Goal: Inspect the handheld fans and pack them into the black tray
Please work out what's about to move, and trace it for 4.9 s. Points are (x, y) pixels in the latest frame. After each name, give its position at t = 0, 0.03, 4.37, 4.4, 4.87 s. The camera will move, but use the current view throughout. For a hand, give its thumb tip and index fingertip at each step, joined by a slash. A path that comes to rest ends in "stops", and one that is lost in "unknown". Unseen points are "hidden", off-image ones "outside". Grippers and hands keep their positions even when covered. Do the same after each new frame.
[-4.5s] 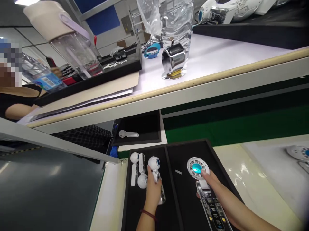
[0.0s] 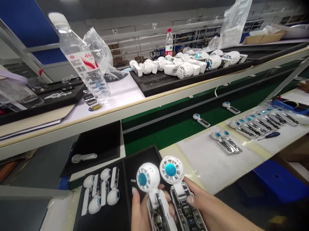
white handheld fan: (154, 196) (154, 195) (129, 175) stops
white handheld fan: (180, 192) (180, 193) (138, 175) stops
white handheld fan: (201, 120) (201, 120) (238, 196) (231, 192) (199, 185)
left hand: (140, 187)/(161, 183) (139, 186)/(160, 183) (211, 166)/(214, 170) (211, 166)/(214, 170) (174, 145)/(176, 144)
right hand: (187, 195)/(171, 174) (186, 192)/(170, 174) (234, 164)/(210, 171) (229, 162)/(204, 166) (200, 173)/(193, 195)

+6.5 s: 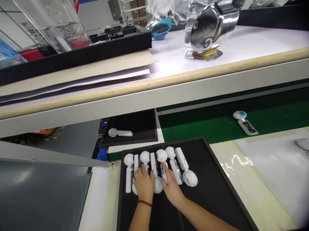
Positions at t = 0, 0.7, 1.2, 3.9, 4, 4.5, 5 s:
white handheld fan: (245, 123) (245, 123) (245, 123) outside outside outside outside
left hand: (149, 172)/(144, 166) (145, 176)/(143, 167) (135, 177)/(129, 170) outside outside outside unknown
right hand: (165, 180)/(165, 164) (162, 179)/(160, 164) (190, 150)/(188, 142) outside outside unknown

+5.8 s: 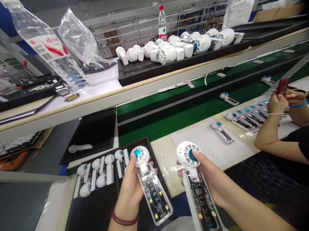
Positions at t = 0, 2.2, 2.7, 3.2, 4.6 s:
white handheld fan: (151, 184) (135, 161) (135, 161) (135, 161) (133, 156)
white handheld fan: (197, 186) (172, 171) (146, 159) (143, 160) (141, 159)
white handheld fan: (229, 99) (229, 99) (229, 99) (229, 99) (187, 112)
left hand: (138, 155)/(147, 155) (156, 154)/(165, 153) (135, 175)/(130, 164) (131, 177)/(132, 167) (134, 149)/(133, 146)
right hand: (188, 150)/(180, 161) (168, 157)/(166, 149) (152, 169)/(142, 163) (148, 175)/(139, 163) (190, 115)/(195, 114)

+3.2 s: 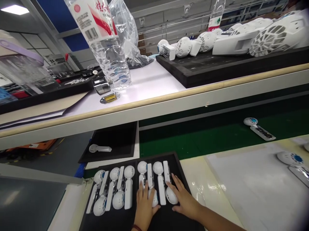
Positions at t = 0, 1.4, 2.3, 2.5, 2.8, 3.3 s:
white handheld fan: (160, 182) (157, 173) (164, 184) stops
white handheld fan: (259, 129) (235, 132) (292, 226) (258, 224) outside (217, 223)
left hand: (154, 205)/(155, 189) (159, 164)/(157, 159) outside/(262, 182) outside/(288, 203) outside (212, 215)/(202, 196)
right hand: (179, 210)/(166, 187) (235, 132)/(242, 132) unknown

